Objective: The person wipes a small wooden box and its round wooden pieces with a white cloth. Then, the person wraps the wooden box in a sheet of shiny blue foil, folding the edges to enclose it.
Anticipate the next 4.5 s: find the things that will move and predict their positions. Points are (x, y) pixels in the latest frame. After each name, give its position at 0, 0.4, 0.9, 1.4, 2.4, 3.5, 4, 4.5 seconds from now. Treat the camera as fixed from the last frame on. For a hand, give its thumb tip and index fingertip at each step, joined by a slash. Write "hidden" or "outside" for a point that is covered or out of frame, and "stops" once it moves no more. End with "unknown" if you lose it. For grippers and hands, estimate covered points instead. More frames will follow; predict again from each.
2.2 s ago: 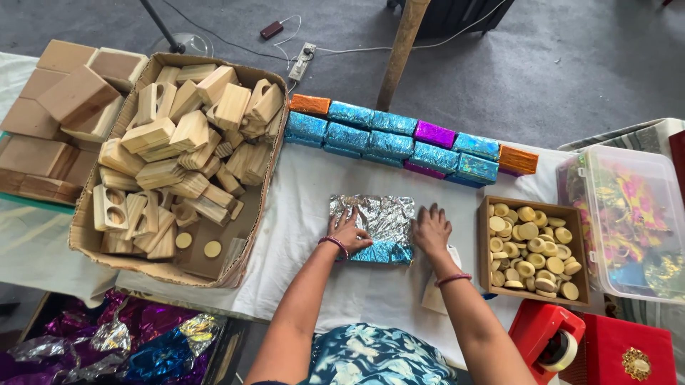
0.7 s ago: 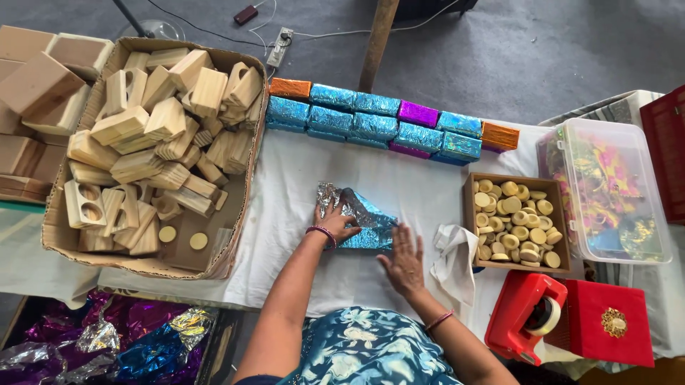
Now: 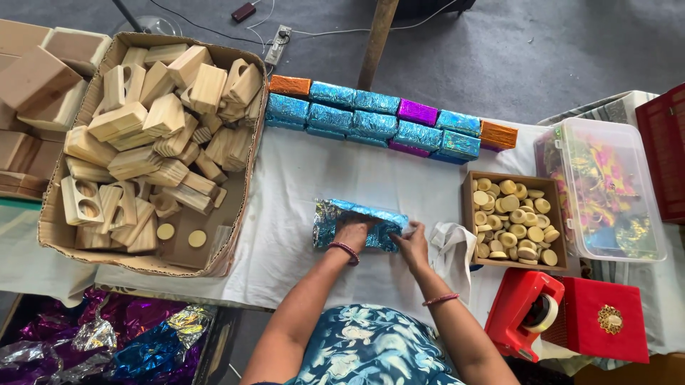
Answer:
shiny blue foil sheet around a small wooden box: (366, 225) (364, 225) (359, 214) (359, 223) (354, 227) (360, 223) (361, 226) (363, 238)
left hand: (365, 228)/(380, 220) (362, 235)/(363, 236) (376, 234)/(375, 209) (372, 235)/(376, 210) (318, 250)/(312, 255) (345, 233)/(338, 237) (349, 257)/(352, 232) (349, 259)/(363, 230)
right hand: (393, 232)/(414, 220) (393, 239)/(390, 229) (381, 222)/(372, 221) (386, 245)/(388, 232) (366, 240)/(365, 229) (367, 240)/(366, 227) (367, 240)/(366, 229) (367, 253)/(364, 232)

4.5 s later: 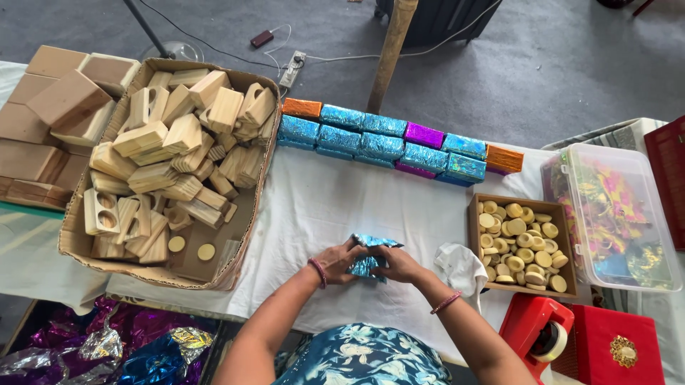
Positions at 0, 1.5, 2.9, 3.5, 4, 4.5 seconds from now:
shiny blue foil sheet around a small wooden box: (369, 255) (370, 246) (370, 241) (369, 247) stops
left hand: (355, 276)/(369, 246) (346, 273)/(357, 258) (353, 263)/(357, 254) (353, 265)/(354, 257) stops
right hand: (373, 270)/(370, 249) (378, 282)/(377, 264) (368, 259)/(359, 248) (375, 276)/(383, 265) (373, 266)/(379, 264) (374, 278)/(374, 264)

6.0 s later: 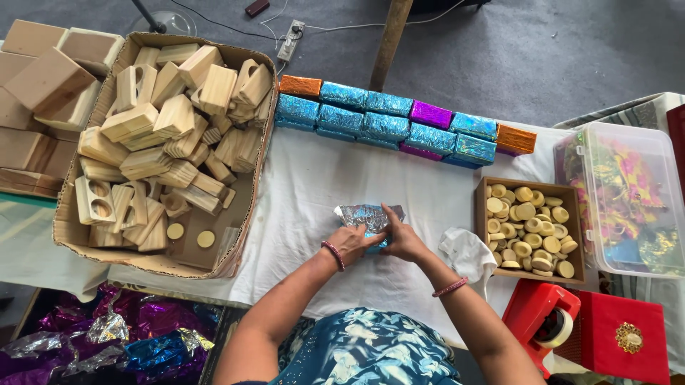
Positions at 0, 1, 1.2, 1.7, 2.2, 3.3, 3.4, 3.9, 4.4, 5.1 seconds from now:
left hand: (365, 248)/(387, 231) (369, 245)/(382, 239) (369, 243)/(382, 238) (365, 245)/(382, 240) (359, 245)/(379, 238) (358, 254)/(381, 239) (360, 255)/(380, 239) (357, 255)/(377, 226) (363, 249)/(368, 224) (363, 238)/(363, 217)
right hand: (381, 253)/(382, 202) (396, 220)/(396, 217) (392, 235)/(385, 217) (370, 208)/(346, 194) (356, 217)/(351, 214) (387, 235)/(378, 221) (386, 235)/(378, 222) (377, 256)/(374, 221) (375, 251)/(372, 215) (376, 235)/(374, 204)

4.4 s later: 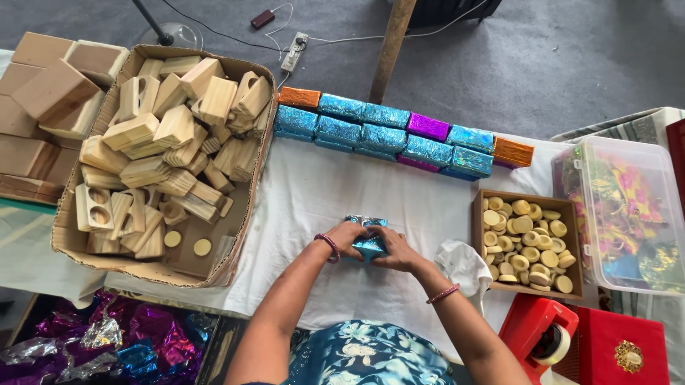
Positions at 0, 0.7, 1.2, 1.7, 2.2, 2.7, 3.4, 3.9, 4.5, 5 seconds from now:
left hand: (361, 262)/(366, 236) (360, 250)/(362, 229) (362, 257)/(366, 230) (366, 255)/(364, 224) (367, 254)/(362, 226) (365, 257)/(365, 230) (363, 232)/(360, 226) (362, 234)/(359, 230) (362, 257)/(362, 228) (363, 255)/(364, 227)
right hand: (372, 264)/(370, 227) (374, 247)/(372, 217) (375, 225)/(386, 218) (380, 224)/(387, 217) (343, 220)/(354, 213) (362, 213)/(365, 204) (387, 228)/(395, 224) (352, 220)/(365, 217) (355, 224)/(362, 217) (361, 219)/(366, 211)

